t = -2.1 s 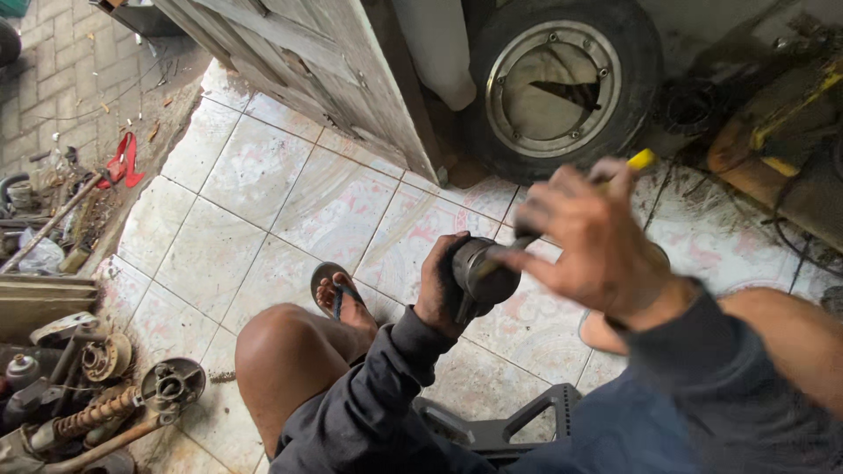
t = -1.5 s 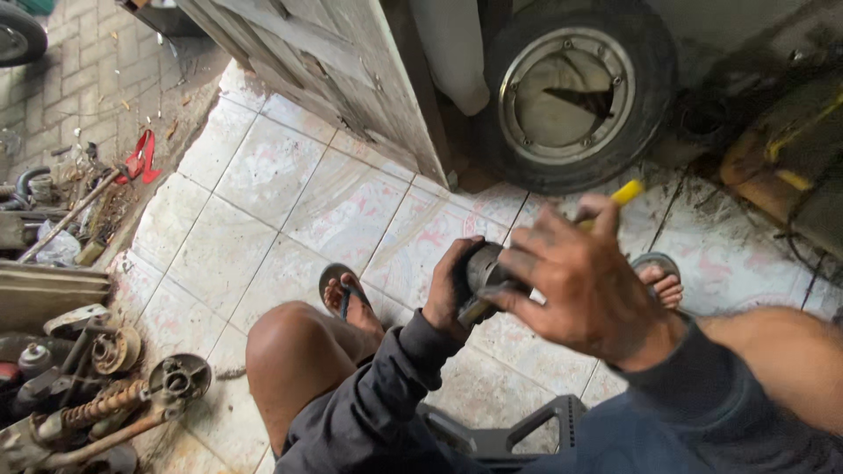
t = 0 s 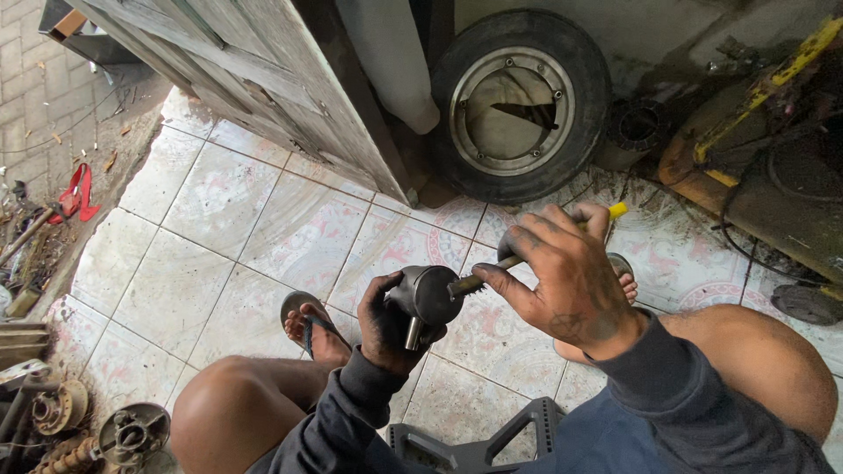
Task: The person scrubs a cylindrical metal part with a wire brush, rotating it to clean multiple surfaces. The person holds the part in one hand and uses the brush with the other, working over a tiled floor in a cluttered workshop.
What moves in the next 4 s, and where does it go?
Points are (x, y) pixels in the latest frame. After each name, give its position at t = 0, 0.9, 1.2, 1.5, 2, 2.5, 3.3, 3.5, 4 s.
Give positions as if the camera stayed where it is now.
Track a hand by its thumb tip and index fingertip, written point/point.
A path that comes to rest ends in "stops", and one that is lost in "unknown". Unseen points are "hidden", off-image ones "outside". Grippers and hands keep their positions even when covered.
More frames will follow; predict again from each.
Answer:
dark cylindrical metal piston with pin: (427, 296) (432, 312) (439, 313) (444, 306) (455, 315) (458, 312) (466, 312) (466, 315) (463, 305)
wire brush with yellow handle: (535, 250) (491, 280) (483, 288) (494, 268) (515, 255) (539, 249) (552, 247) (563, 242) (555, 238)
left hand: (400, 274)/(442, 275) (412, 276)/(455, 277) (421, 280)/(452, 284) (424, 275)/(456, 282) (447, 317)/(443, 283) (432, 277)/(462, 277) (471, 346)/(447, 282) (471, 354)/(446, 284) (464, 338)/(442, 271)
right hand: (475, 269)/(516, 263) (435, 323)/(460, 293) (422, 332)/(446, 299) (440, 314)/(463, 289) (455, 304)/(479, 281) (477, 294)/(503, 280) (488, 290)/(518, 277) (497, 287)/(521, 264) (487, 285)/(520, 273)

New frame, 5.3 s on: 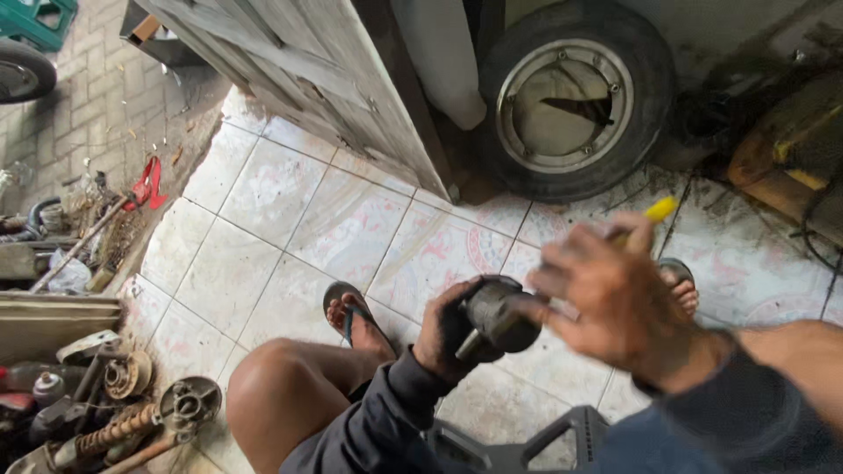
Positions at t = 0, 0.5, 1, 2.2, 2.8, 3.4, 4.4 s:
dark cylindrical metal piston with pin: (498, 313) (495, 313) (500, 317) (473, 322) (474, 342) (468, 342) (441, 301)
wire brush with yellow handle: (580, 266) (599, 242) (611, 247) (630, 235) (614, 238) (600, 243) (599, 257)
left hand: (480, 291)/(505, 282) (499, 335)/(481, 281) (502, 352)/(481, 281) (439, 302)/(492, 291) (448, 307)/(509, 297) (439, 306)/(481, 313) (429, 284)/(467, 282)
right hand: (513, 312)/(538, 296) (530, 282)/(558, 273) (535, 285)/(567, 277) (574, 246)/(602, 243) (555, 251)/(587, 247) (546, 259)/(572, 249) (544, 266)/(581, 269)

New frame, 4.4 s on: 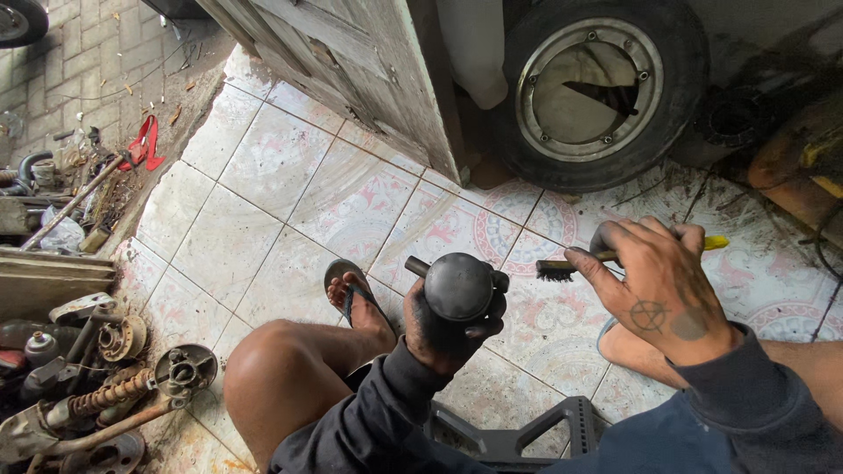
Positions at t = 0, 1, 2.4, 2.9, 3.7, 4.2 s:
dark cylindrical metal piston with pin: (458, 290) (483, 284) (504, 308) (516, 327) (523, 334) (514, 319)
wire brush with yellow handle: (630, 257) (604, 266) (593, 254) (606, 257) (622, 260) (597, 275)
left hand: (446, 272)/(487, 273) (457, 257)/(478, 254) (473, 269)/(489, 268) (492, 279)/(506, 289) (506, 287)/(524, 295) (497, 278)/(512, 287)
right hand: (570, 261)/(607, 267) (536, 298)/(571, 282) (524, 295)/(553, 273) (543, 312)/(574, 291) (559, 315)/(585, 287) (538, 334)/(567, 312)

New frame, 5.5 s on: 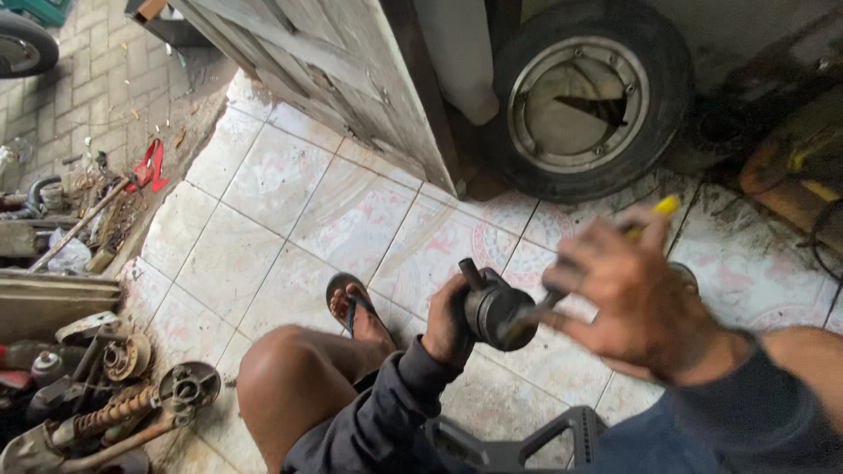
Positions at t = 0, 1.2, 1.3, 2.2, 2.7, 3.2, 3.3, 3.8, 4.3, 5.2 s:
dark cylindrical metal piston with pin: (497, 313) (499, 320) (500, 314) (488, 302) (488, 295) (460, 286) (464, 292) (493, 304) (497, 305) (501, 322)
wire brush with yellow handle: (587, 269) (576, 276) (580, 269) (566, 282) (566, 270) (573, 266) (592, 251) (599, 241) (598, 250) (560, 298)
left hand: (472, 278)/(491, 284) (479, 296)/(490, 284) (477, 288)/(494, 290) (458, 270)/(477, 276) (509, 317)/(489, 286) (450, 267)/(473, 286) (450, 268)/(490, 291) (462, 276)/(490, 281) (463, 277)/(482, 289) (480, 281)/(497, 288)
right hand: (525, 322)/(556, 289) (513, 331)/(532, 307) (514, 328)/(538, 294) (507, 331)/(525, 295) (505, 324)/(526, 289) (502, 302)/(537, 291) (522, 294)/(555, 271) (530, 280)/(564, 262) (522, 300)/(556, 282) (492, 355)/(528, 329)

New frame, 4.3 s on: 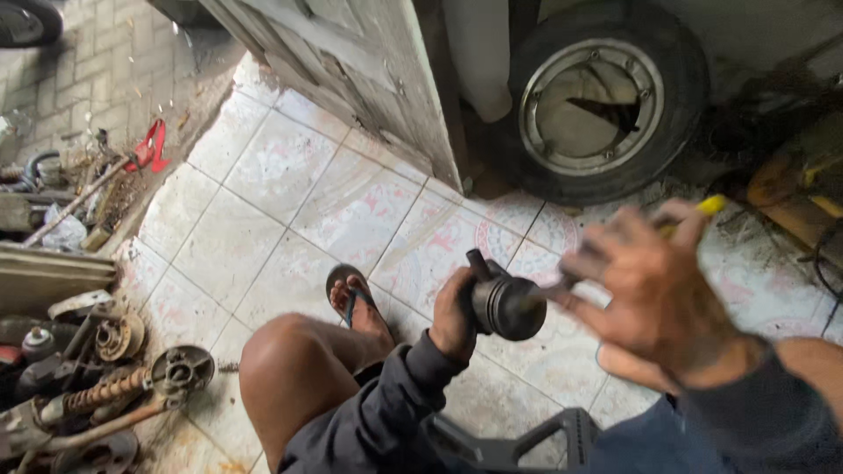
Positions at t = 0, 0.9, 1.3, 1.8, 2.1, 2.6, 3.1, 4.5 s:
dark cylindrical metal piston with pin: (506, 304) (510, 321) (516, 318) (518, 319) (523, 322) (527, 323) (522, 309) (514, 312)
wire brush with yellow handle: (619, 253) (579, 299) (624, 243) (632, 257) (624, 251) (622, 257) (651, 239) (587, 284)
left hand: (474, 274)/(492, 287) (492, 280)/(508, 287) (489, 280)/(509, 286) (486, 283)/(500, 301) (498, 299)/(506, 285) (498, 286)/(518, 293) (497, 283)/(510, 288) (492, 283)/(506, 290)
right hand: (540, 298)/(574, 283) (509, 351)/(544, 328) (551, 289)/(574, 260) (559, 300)/(586, 272) (549, 297)/(576, 268) (548, 295)/(578, 277) (572, 273)/(607, 260) (521, 330)/(553, 309)

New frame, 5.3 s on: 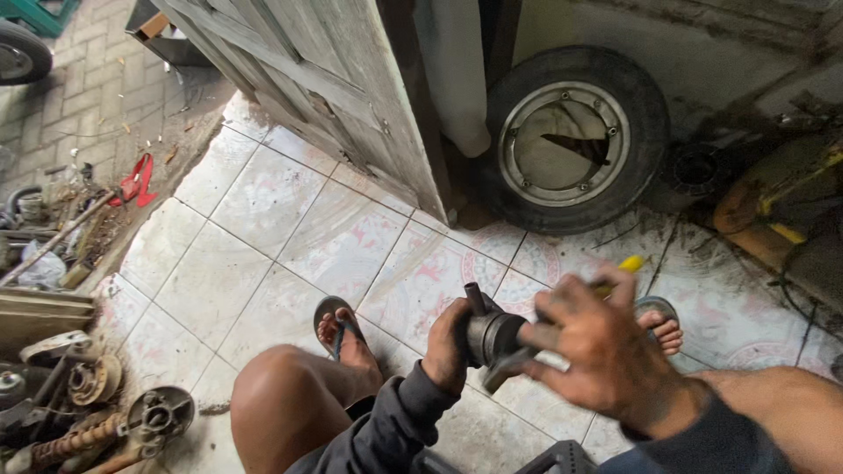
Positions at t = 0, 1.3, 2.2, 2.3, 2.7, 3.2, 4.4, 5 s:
wire brush with yellow handle: (564, 323) (600, 291) (561, 326) (604, 287) (562, 322) (556, 322) (581, 298) (579, 299)
left hand: (467, 305)/(487, 315) (470, 306)/(489, 317) (473, 315)/(486, 320) (469, 309)/(485, 326) (464, 322)/(474, 324) (461, 325)/(473, 321) (467, 318)/(475, 306) (466, 319)/(479, 333)
right hand: (514, 367)/(527, 342) (530, 341)/(557, 322) (504, 372)/(525, 345) (539, 331)/(566, 318) (499, 371)/(526, 347) (493, 366)/(523, 347) (514, 346)/(545, 324) (515, 349)/(538, 325)

